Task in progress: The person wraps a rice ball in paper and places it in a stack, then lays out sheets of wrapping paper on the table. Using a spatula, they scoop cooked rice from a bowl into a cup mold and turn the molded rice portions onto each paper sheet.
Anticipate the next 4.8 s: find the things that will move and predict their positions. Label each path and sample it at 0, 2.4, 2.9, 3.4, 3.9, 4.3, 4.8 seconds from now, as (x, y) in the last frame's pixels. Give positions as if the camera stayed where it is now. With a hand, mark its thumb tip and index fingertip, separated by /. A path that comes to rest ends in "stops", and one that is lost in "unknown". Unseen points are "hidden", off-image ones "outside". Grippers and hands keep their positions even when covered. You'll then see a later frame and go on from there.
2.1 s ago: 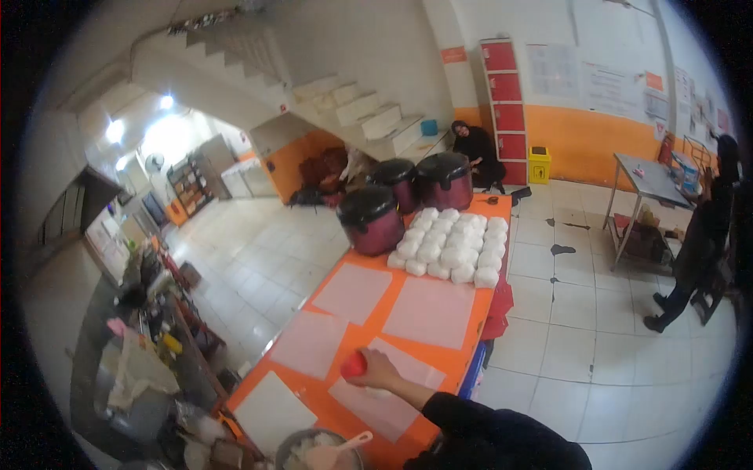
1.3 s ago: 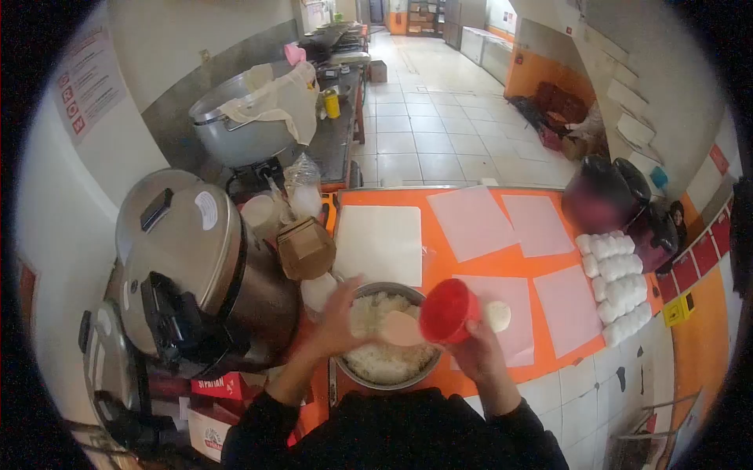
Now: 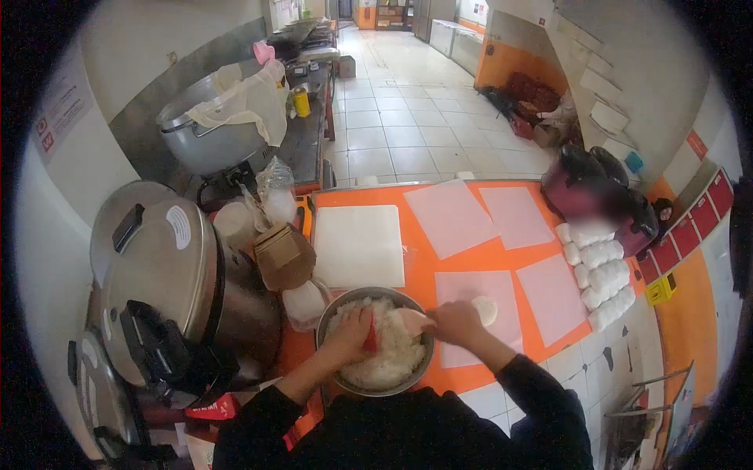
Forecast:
red cup mold: (369, 331) hidden hidden (369, 353) (374, 348) (377, 349) (362, 341)
pink rice spatula: (413, 321) hidden hidden (403, 327) (402, 350) (424, 325) (430, 334)

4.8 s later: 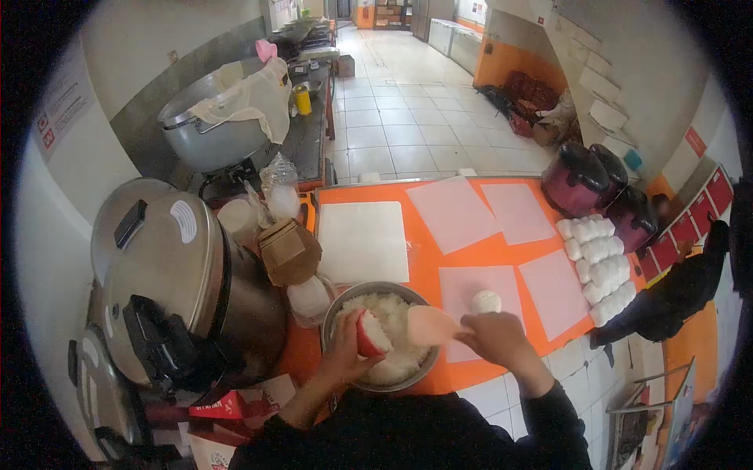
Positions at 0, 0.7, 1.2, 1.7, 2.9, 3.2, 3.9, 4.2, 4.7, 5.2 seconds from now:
red cup mold: (369, 335) (383, 325) (370, 323) (371, 330) (393, 316) (386, 334) (456, 196) (455, 201) (468, 178) (453, 240)
pink rice spatula: (438, 327) (406, 333) (405, 323) (420, 321) (429, 313) stops
left hand: (383, 351)/(363, 305) (387, 335)/(376, 296) (388, 341)/(349, 296) (389, 353)/(357, 304) (406, 344)/(369, 289) (374, 345)/(355, 304) (363, 343)/(356, 338) (362, 346)/(358, 339) (362, 362)/(357, 356) (335, 340)/(320, 317)
right hand: (451, 333)/(465, 333) (414, 341)/(429, 339) (429, 335)/(423, 345) (436, 336)/(436, 344) (417, 300)/(384, 298) (404, 303)/(381, 309) (452, 201)/(460, 181) (452, 207)/(456, 184) (461, 183)/(471, 168) (481, 223)/(451, 210)

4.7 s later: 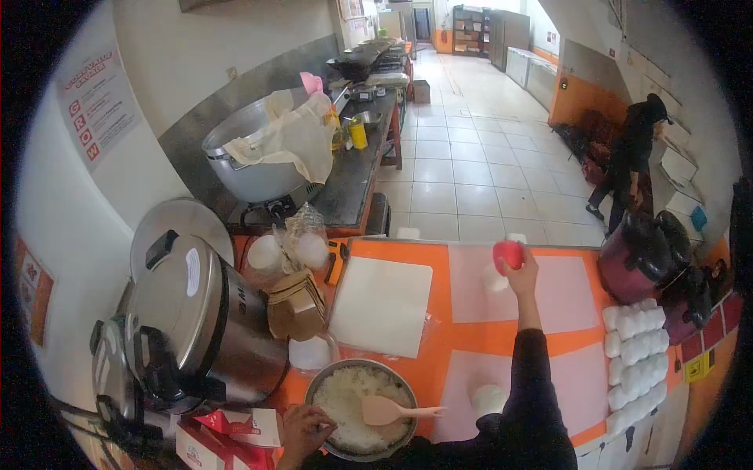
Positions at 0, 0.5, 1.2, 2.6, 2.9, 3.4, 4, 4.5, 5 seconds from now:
red cup mold: (507, 255) (432, 362) (324, 400) (324, 395) (347, 409) (372, 412) (344, 415) (344, 418) (315, 406)
pink rice spatula: (392, 411) (392, 411) (383, 418) (366, 402) (398, 420) (378, 418) (364, 414) (361, 418) (374, 406)
left hand: (334, 426)/(330, 420) (320, 397)/(315, 372) (330, 433)/(326, 376) (323, 404)/(322, 373) (338, 415)/(343, 390) (377, 429)/(363, 393) (359, 430)/(339, 388) (357, 433)/(337, 392) (332, 419)/(304, 381)
right hand: (498, 261)/(514, 243) (461, 359)/(442, 326) (401, 414)/(419, 397) (390, 419)/(392, 412) (409, 428)/(413, 430) (386, 441)/(393, 440) (378, 433)/(387, 435) (367, 437)/(376, 439) (383, 430)/(394, 429)

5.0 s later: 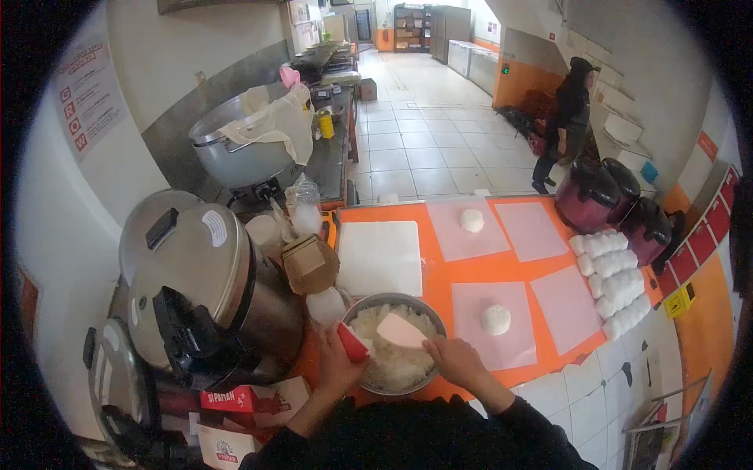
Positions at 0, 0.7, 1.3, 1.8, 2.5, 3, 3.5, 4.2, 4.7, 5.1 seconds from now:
red cup mold: (352, 343) (354, 335) (349, 343) (508, 327) (576, 299) (589, 284) (358, 310) (372, 338) (374, 338) (383, 355)
pink rice spatula: (405, 333) (393, 341) (402, 332) (413, 343) (413, 343) (413, 343) (413, 343) (408, 307) (392, 341) (431, 354)
left hand: (370, 355)/(338, 318) (377, 351)/(342, 311) (350, 354)/(348, 319) (451, 353)/(442, 311) (411, 333)/(410, 310) (415, 342)/(415, 314) (386, 337)/(342, 288) (365, 350)/(358, 315) (370, 350)/(370, 316) (376, 367)/(381, 331)
right hand: (425, 342)/(430, 347) (418, 346)/(419, 357) (421, 340)/(428, 341) (531, 318)/(509, 306) (570, 305)/(581, 283) (579, 289)/(593, 273) (425, 325)/(434, 303) (414, 297)/(422, 295) (400, 348)/(408, 342) (439, 349)/(450, 347)

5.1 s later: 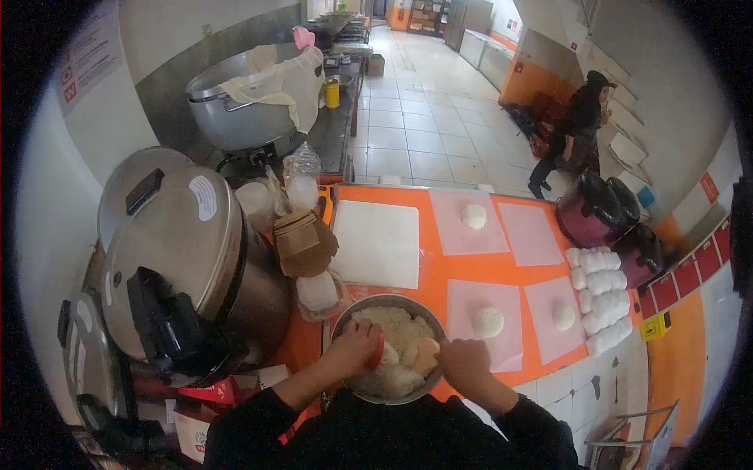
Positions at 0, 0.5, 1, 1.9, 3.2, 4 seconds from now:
red cup mold: (375, 350) (390, 354) (377, 345) (395, 346) (408, 359) (398, 359)
pink rice spatula: (426, 354) (404, 356) (394, 343) (418, 329) (418, 328) (408, 347)
left hand: (366, 362)/(376, 325) (387, 371)/(378, 327) (393, 364)/(366, 317) (385, 357)/(387, 318) (420, 365)/(394, 319) (414, 364)/(382, 325)
right hand: (438, 352)/(448, 350) (415, 365)/(426, 366) (437, 346)/(437, 353) (434, 324)/(442, 322) (449, 344)/(442, 338) (442, 352)/(442, 354)

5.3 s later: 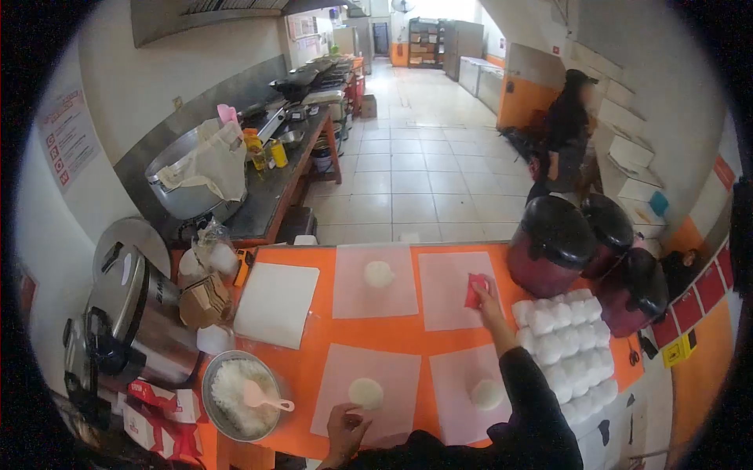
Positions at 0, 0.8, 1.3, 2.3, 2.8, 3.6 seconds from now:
red cup mold: (476, 291) (471, 257) (303, 301) (318, 352) stops
sheet of wrapping paper: (468, 394) (468, 394) (468, 394) (468, 394) (468, 394) (473, 409)
molded rice portion: (487, 394) (487, 394) (487, 394) (487, 394) (487, 394) (467, 419)
left hand: (369, 418)/(357, 404) (362, 425)/(354, 414) (353, 432)/(350, 417) outside/(497, 454) (464, 449)/(479, 434) (428, 437)/(436, 427)
right hand: (476, 283)/(474, 275) (462, 274)/(470, 245) (303, 314)/(310, 292) (509, 445)/(440, 443) (548, 442)/(542, 443) (488, 453)/(488, 445)

